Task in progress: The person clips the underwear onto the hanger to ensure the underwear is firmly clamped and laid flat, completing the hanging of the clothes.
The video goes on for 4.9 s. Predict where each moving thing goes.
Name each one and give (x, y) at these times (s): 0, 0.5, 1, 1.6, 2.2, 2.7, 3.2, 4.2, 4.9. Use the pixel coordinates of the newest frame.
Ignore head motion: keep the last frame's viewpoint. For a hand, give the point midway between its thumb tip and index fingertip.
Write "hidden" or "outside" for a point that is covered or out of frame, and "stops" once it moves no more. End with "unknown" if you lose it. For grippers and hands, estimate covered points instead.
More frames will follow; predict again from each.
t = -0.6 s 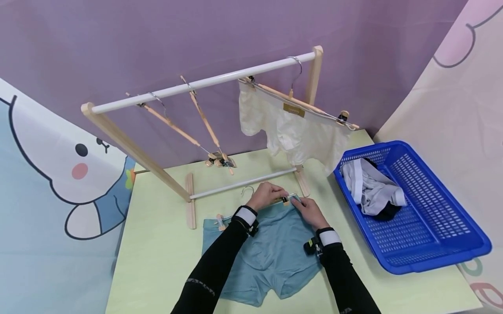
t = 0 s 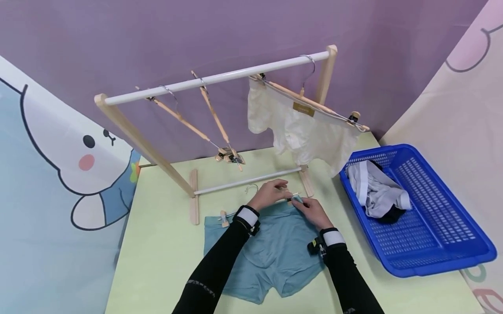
left hand: (288, 188) (246, 189) (220, 208) (222, 216) (222, 219) stops
right hand: (293, 205) (295, 206) (295, 207) (267, 194) (219, 215) (216, 209) stops

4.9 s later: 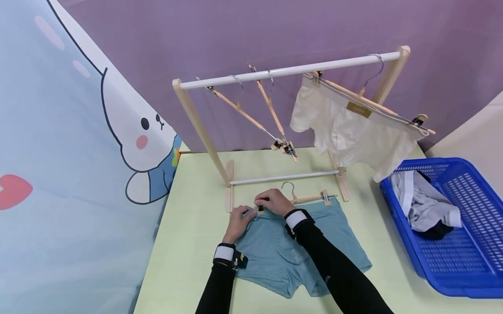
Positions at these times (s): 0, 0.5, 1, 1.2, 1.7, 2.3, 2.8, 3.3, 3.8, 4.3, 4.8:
teal boxer shorts: (297, 248) (298, 248) (296, 248) (295, 247) (296, 248) (296, 248) (295, 247) (294, 248) (296, 247) (300, 246) (316, 211)
wooden clip hanger: (295, 200) (295, 201) (294, 203) (294, 203) (296, 202) (296, 202) (297, 201) (297, 202) (298, 203) (308, 202) (327, 177)
left hand: (255, 212) (255, 212) (254, 212) (253, 211) (251, 209) (247, 206) (208, 158) (204, 113) (203, 122) stops
right hand: (253, 202) (254, 200) (277, 190) (296, 188) (321, 198) (324, 201) (325, 209) (327, 209) (328, 209) (334, 212) (357, 193)

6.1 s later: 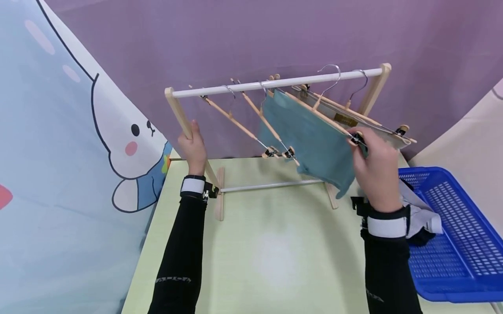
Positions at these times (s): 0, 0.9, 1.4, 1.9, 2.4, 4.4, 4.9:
left hand: (196, 131) (196, 131) (196, 131) (196, 130) (216, 177) (390, 262) (406, 262)
right hand: (348, 135) (355, 155) (330, 209) (326, 227) (328, 235) unknown

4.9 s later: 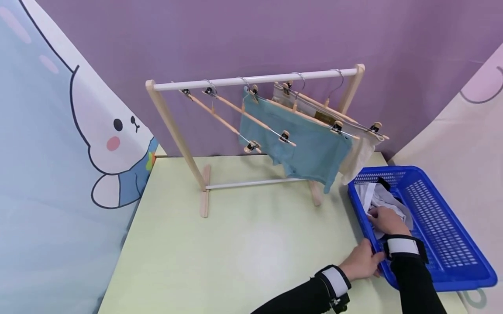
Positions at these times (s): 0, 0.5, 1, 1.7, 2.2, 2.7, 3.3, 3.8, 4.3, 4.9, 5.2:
gray boxer shorts: (384, 204) (379, 198) (361, 195) (339, 200) (306, 212) (294, 220) (288, 199) (283, 206) (288, 208) (279, 202) (275, 201)
left hand: (381, 255) (383, 258) (380, 253) (330, 210) (292, 211) (264, 204) (230, 177) (225, 179) (239, 189) (219, 183) (207, 183)
right hand: (368, 218) (379, 187) (377, 174) (345, 178) (309, 201) (311, 224) (338, 193) (335, 186) (337, 181) (333, 184) (331, 186)

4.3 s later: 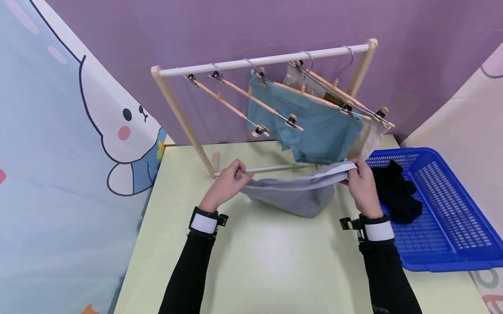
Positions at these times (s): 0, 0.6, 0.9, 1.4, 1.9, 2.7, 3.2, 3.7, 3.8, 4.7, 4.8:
gray boxer shorts: (296, 192) (288, 186) (284, 186) (283, 187) (288, 188) (298, 185) (284, 211) (288, 219) (287, 218) (278, 221) (277, 231)
left hand: (247, 174) (227, 168) (216, 169) (223, 168) (232, 175) (234, 164) (266, 161) (279, 179) (278, 186) (213, 213) (215, 206)
right hand: (347, 164) (342, 167) (340, 169) (340, 167) (341, 166) (352, 176) unknown

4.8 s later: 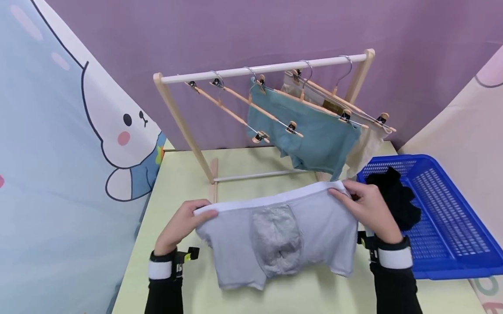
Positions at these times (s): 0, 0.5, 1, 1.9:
left hand: (215, 212) (237, 223) (239, 223) (174, 103)
right hand: (335, 195) (303, 207) stops

